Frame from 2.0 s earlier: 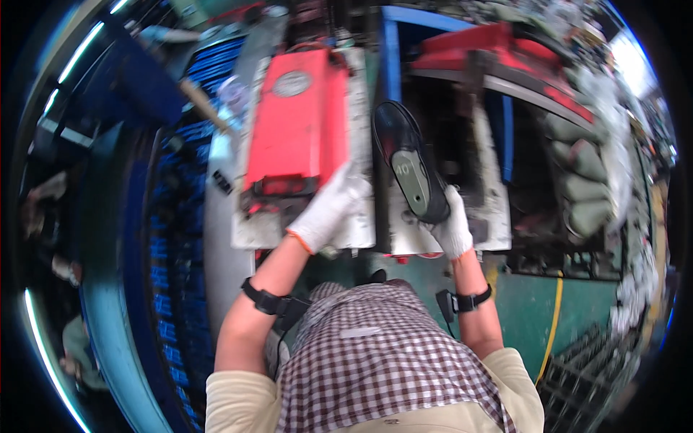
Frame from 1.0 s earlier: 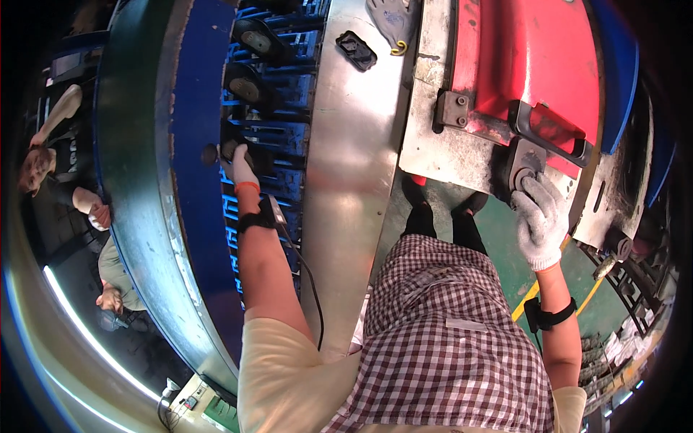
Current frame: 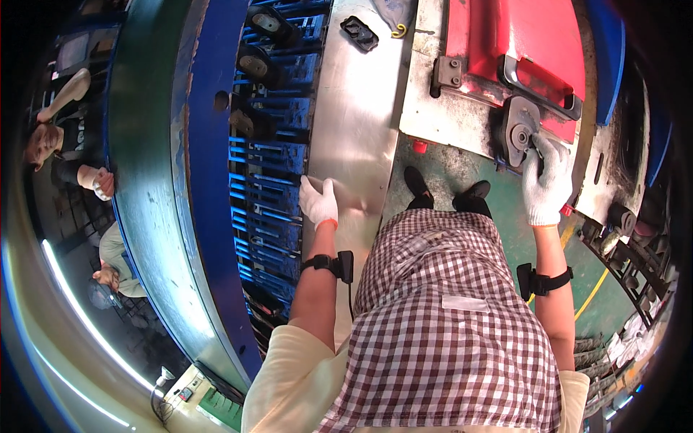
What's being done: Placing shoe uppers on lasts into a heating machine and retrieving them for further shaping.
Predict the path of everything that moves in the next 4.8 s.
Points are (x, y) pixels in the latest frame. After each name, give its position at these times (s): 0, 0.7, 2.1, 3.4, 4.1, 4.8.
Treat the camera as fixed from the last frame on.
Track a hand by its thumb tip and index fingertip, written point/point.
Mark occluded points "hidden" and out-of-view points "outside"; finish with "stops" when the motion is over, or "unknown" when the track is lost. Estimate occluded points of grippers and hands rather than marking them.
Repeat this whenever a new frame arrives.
left hand: (328, 180)/(301, 177) (314, 176)/(307, 180) (316, 169)/(320, 181) (317, 169)/(327, 183) (317, 170)/(328, 181) (229, 224)/(242, 217)

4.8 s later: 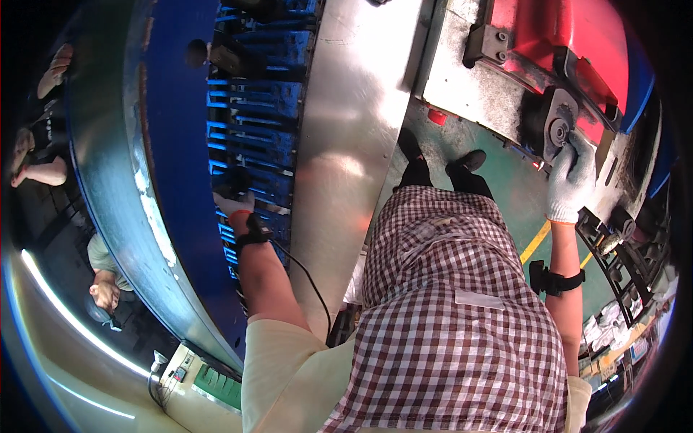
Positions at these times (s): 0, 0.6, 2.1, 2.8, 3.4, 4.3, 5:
black shoe on a last: (233, 184) (236, 196) (637, 75) hidden hidden hidden hidden
red machine lid with black handle: (563, 49) (563, 49) (563, 49) (563, 49) (563, 49) outside outside
metal latch lever with taped handle: (558, 130) (553, 133) (421, 74) stops
metal latch lever with taped handle: (617, 233) (617, 233) (617, 233) (582, 205) (590, 198) (613, 237) (613, 237)
left hand: (209, 192)/(223, 182) (238, 205)/(237, 193) unknown
right hand: (570, 146)/(572, 134) (564, 149)/(568, 136) (613, 90)/(638, 86) (566, 212)/(555, 194) (599, 228)/(593, 217) (412, 96)/(426, 86) (419, 91)/(434, 71)

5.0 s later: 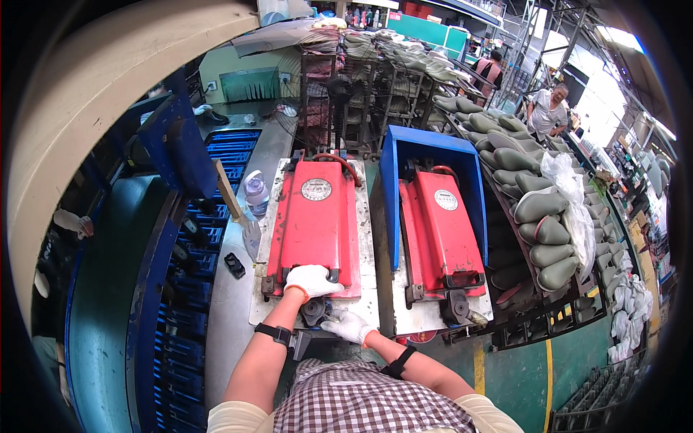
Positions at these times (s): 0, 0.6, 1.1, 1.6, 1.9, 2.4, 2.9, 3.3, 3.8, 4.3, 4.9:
black shoe on a last: hidden hidden hidden hidden hidden hidden hidden hidden hidden (320, 262) (313, 245)
red machine lid with black handle: (315, 225) (315, 225) (315, 225) (316, 225) (316, 225) (317, 225) (317, 225) (316, 226) (318, 224) (322, 202) (320, 192)
right hand: (322, 326)/(328, 314) (322, 326)/(328, 314) (323, 326)/(329, 314) (324, 325)/(327, 315) (323, 326)/(328, 316) (322, 326)/(328, 315) (323, 325)/(329, 312) (316, 324)/(318, 339) (294, 330)/(298, 343) (325, 270)/(332, 263) (317, 252)/(342, 231)

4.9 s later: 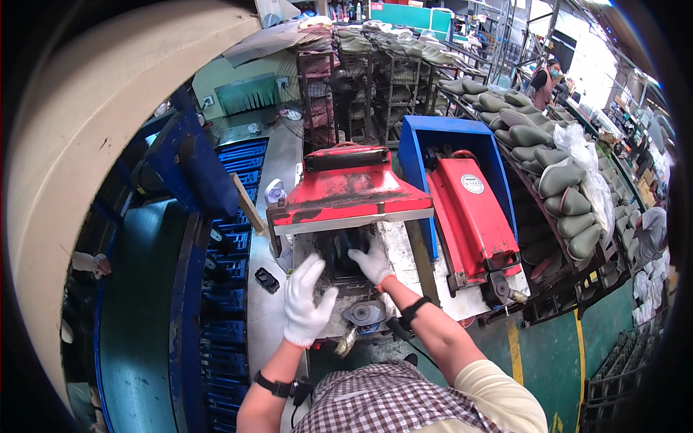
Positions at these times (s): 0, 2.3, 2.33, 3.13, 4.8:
black shoe on a last: (343, 249) (215, 336) stops
left hand: (333, 292)/(321, 262) (272, 373)/(246, 372) (272, 373)/(245, 372) (233, 387)/(227, 396) (198, 404)/(203, 401)
right hand: (349, 256)/(371, 231) (370, 299)/(371, 297) stops

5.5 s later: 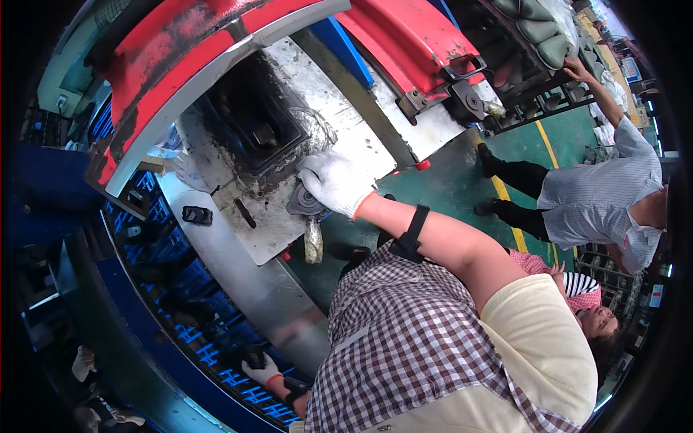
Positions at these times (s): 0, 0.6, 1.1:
black shoe on a last: (247, 356) (229, 188) (229, 118)
metal latch lever with taped handle: (310, 216) (310, 239) (310, 239)
left hand: (241, 361)/(244, 356) (236, 228)/(226, 206) (102, 216)/(30, 224)
right hand: (307, 173)/(306, 169) (245, 190)/(239, 157) (234, 141)/(233, 104)

